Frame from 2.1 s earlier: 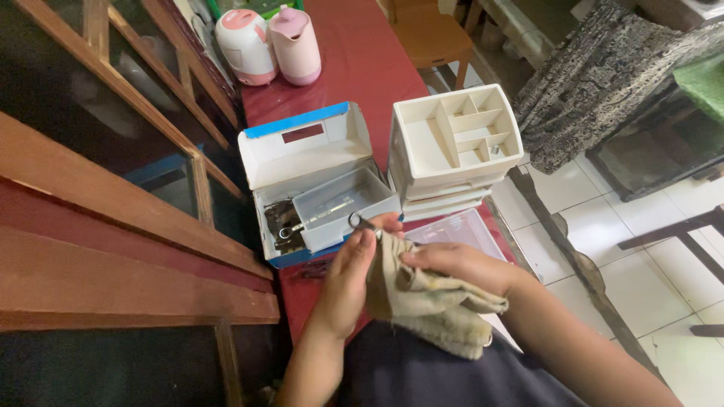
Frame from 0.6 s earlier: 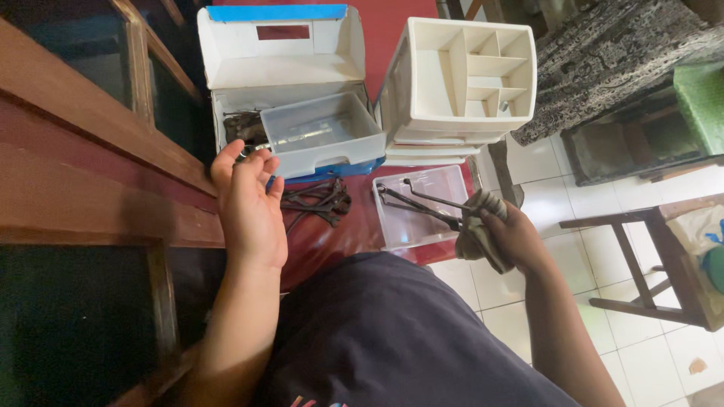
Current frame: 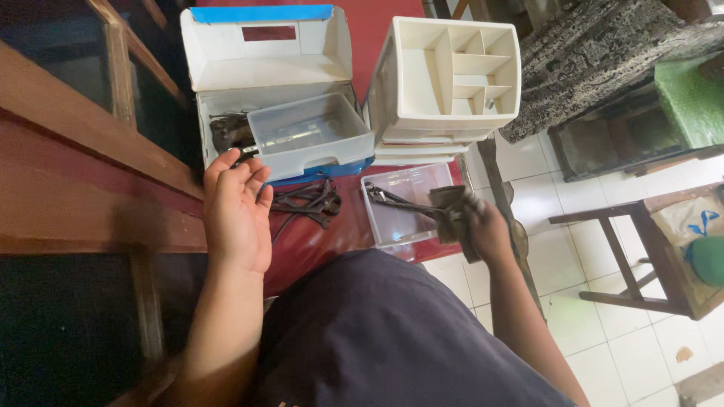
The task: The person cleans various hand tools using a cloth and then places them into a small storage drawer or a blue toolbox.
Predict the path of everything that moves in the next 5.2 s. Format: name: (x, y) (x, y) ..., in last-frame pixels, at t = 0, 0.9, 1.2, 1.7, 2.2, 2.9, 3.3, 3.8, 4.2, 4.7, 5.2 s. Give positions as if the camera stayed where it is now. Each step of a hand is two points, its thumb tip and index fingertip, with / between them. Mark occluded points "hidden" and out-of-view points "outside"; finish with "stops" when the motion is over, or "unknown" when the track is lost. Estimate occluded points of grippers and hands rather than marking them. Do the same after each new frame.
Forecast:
beige cleaning cloth: (456, 217) (477, 235) (474, 235) (469, 234) (464, 233) (577, 239) (544, 232) (535, 232) (529, 221) (524, 231) (519, 224)
large dark pincers: (308, 203) (308, 203) (308, 203) (308, 203) (308, 203) (308, 203) (307, 216) (308, 225) (302, 228) (304, 208) (339, 177)
left hand: (240, 170)/(237, 149) (255, 168)/(259, 153) (249, 166)/(264, 157) (256, 167)/(267, 160) (243, 169)/(256, 161) (294, 228)/(287, 217) (289, 237)/(285, 230) (309, 241)/(300, 244) (311, 232)/(310, 221) (305, 206)/(305, 198) (315, 182)/(318, 175)
right hand: (466, 215)/(467, 205) (437, 212)/(435, 204) (442, 215)/(438, 212) (432, 211)/(434, 214) (461, 207)/(461, 199) (569, 220)/(552, 185) (542, 222)/(531, 190) (536, 221)/(527, 190) (529, 212)/(520, 184) (514, 227)/(517, 192) (540, 212)/(523, 184)

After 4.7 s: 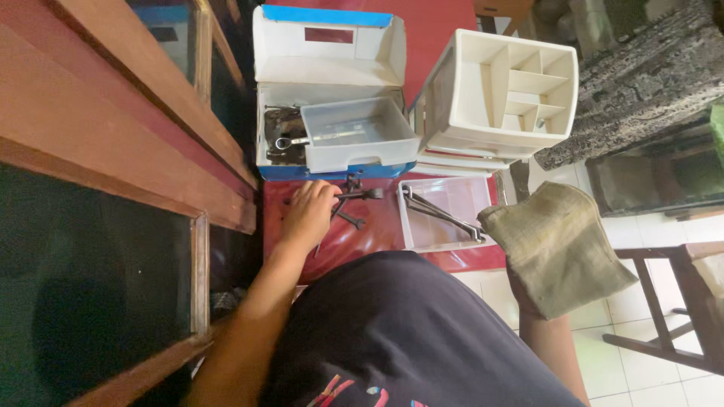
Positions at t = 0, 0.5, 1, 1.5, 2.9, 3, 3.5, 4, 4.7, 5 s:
beige cleaning cloth: (554, 246) (549, 240) (427, 191) (418, 226) (523, 229) (518, 234) (531, 249) (550, 244) (493, 267) (484, 288)
large dark pincers: (348, 196) (392, 166) (470, 147) (451, 137) (393, 148) (394, 157) (408, 143) (426, 169) (375, 162) (368, 155)
left hand: (337, 201)/(339, 193) (353, 178)/(356, 171) (406, 184)/(417, 178) (378, 174)/(387, 170) (337, 150)/(348, 97) (358, 161)/(349, 100) (368, 204)/(327, 105) (364, 195)/(360, 111) (384, 164)/(401, 126) (383, 165)/(407, 113)
right hand: (545, 241)/(550, 208) (572, 230)/(556, 201) (445, 173)/(429, 167) (427, 215)/(406, 207) (543, 189)/(508, 163) (554, 193)/(519, 166) (571, 214)/(537, 183) (582, 206)/(548, 171) (551, 247)/(482, 219) (568, 256)/(478, 285)

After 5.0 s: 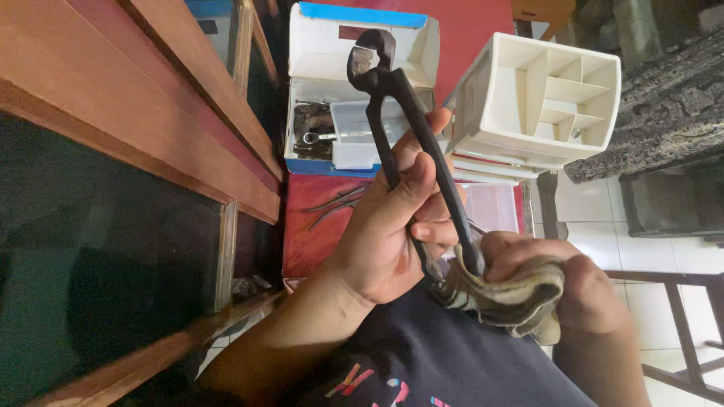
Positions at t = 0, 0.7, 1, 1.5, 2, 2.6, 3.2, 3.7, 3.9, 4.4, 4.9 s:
beige cleaning cloth: (506, 294) (483, 334) (466, 333) (446, 326) (435, 329) (435, 300) (565, 292) (633, 281) (684, 279) outside outside
large dark pincers: (409, 147) (433, 174) (432, 167) (400, 154) (409, 162) (394, 215) (554, 319) (627, 296) (682, 287) outside outside
left hand: (417, 161)/(444, 113) (427, 208)/(465, 186) (444, 196)/(472, 175) (440, 185)/(455, 148) (454, 215)/(462, 182) (417, 193)/(427, 187) (490, 319)/(504, 271) (561, 305)/(588, 284) (606, 302)/(622, 269) outside (717, 297)/outside
right hand: (597, 268)/(499, 290) (518, 332)/(471, 308) (507, 331)/(461, 305) (479, 285)/(448, 285) (452, 302)/(446, 292) (482, 280)/(474, 262) (641, 300)/(577, 273) (672, 244)/(622, 245) outside/(669, 236) outside outside

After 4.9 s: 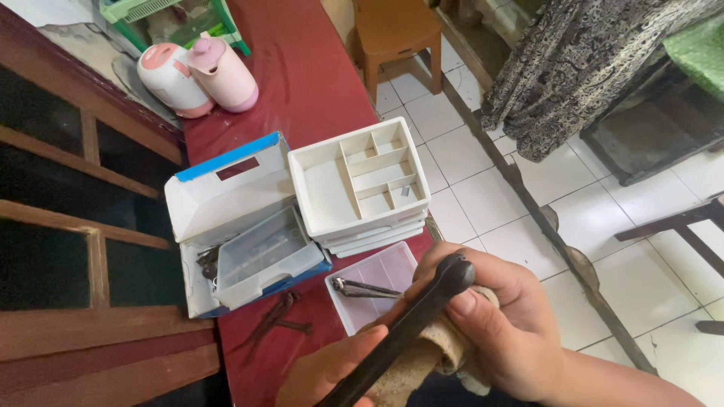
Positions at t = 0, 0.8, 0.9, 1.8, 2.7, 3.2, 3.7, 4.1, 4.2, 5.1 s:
beige cleaning cloth: (428, 356) (431, 352) (429, 356) (426, 352) (418, 286) (454, 282) hidden hidden hidden (519, 273)
large dark pincers: (396, 337) (390, 335) (390, 341) (432, 343) (342, 279) (361, 285) (362, 286) (357, 285) (356, 285) (354, 278)
left hand: outside/(381, 351) outside/(390, 349) outside/(391, 343) (381, 389)/(391, 345) (363, 266)/(382, 263) (387, 271)/(403, 282) (322, 307)/(328, 308) (329, 328)/(333, 338) (329, 325)/(333, 334) (328, 332)/(329, 325)
right hand: (459, 297)/(422, 295) (448, 316)/(431, 316) (447, 319)/(427, 320) (445, 303)/(417, 305) (392, 271)/(379, 250) (396, 299)/(402, 287) (406, 287)/(411, 275) (403, 285)/(403, 275) (403, 285)/(403, 278) (515, 243)/(495, 245)

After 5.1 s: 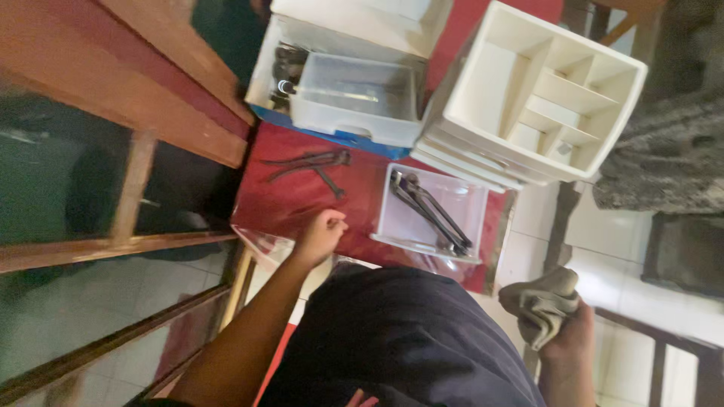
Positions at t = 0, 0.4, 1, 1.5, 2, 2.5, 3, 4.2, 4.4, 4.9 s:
beige cleaning cloth: (541, 305) (410, 229) (263, 204) (265, 194) stops
silver ring wrench: (425, 210) (425, 210) (425, 210) (425, 210) (425, 210) (425, 210) (425, 210) (453, 220) (449, 217) (439, 203)
large dark pincers: (433, 211) (433, 211) (433, 211) (433, 211) (433, 211) (429, 211) (422, 209) (552, 271) (554, 270) (533, 260)
left hand: (340, 224)/(342, 218) (370, 199)/(386, 194) (262, 188)/(243, 173) (386, 214)/(374, 198) (373, 221)/(372, 205) (382, 236)/(374, 218) (383, 233)/(374, 213) (417, 214)/(421, 207) (412, 209)/(415, 206) (396, 204)/(409, 191)
right hand: (574, 286)/(554, 274) (503, 232)/(478, 224) (472, 257)/(456, 251) (465, 242)/(457, 244) (456, 252)/(456, 250) (449, 234)/(456, 219) (429, 229)/(438, 214) (534, 290)/(523, 288) (537, 289)/(525, 287) (532, 278)/(518, 279)

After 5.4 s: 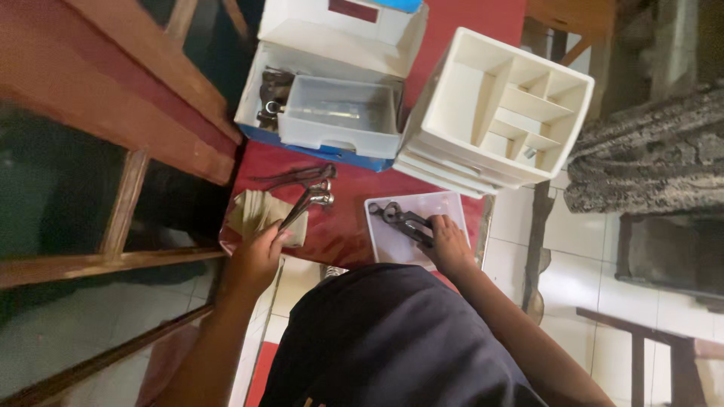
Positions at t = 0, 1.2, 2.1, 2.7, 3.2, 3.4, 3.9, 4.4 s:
silver ring wrench: (300, 208) (220, 232) (271, 185) (279, 190) (283, 190) (281, 192) (286, 185) (285, 195)
small dark pincers: (296, 176) (290, 172) (347, 206) (411, 226) (403, 226) (405, 234) (400, 240) (400, 240)
clear plastic drawer: (416, 230) (416, 230) (416, 230) (416, 230) (416, 230) (416, 230) (401, 226) (396, 236)
left hand: (284, 235)/(283, 224) (216, 264)/(223, 255) (283, 208)/(279, 209) (293, 220)/(291, 213) (294, 227)/(292, 221) (293, 225)/(291, 220) (309, 221)/(305, 207) (364, 237)/(360, 229)
right hand: (419, 247)/(426, 224) (293, 188)/(306, 172) (350, 222)/(350, 231) (407, 226)/(401, 222) (399, 228)/(392, 225) (398, 235)/(391, 232) (457, 235)/(446, 232) (451, 248)/(448, 251)

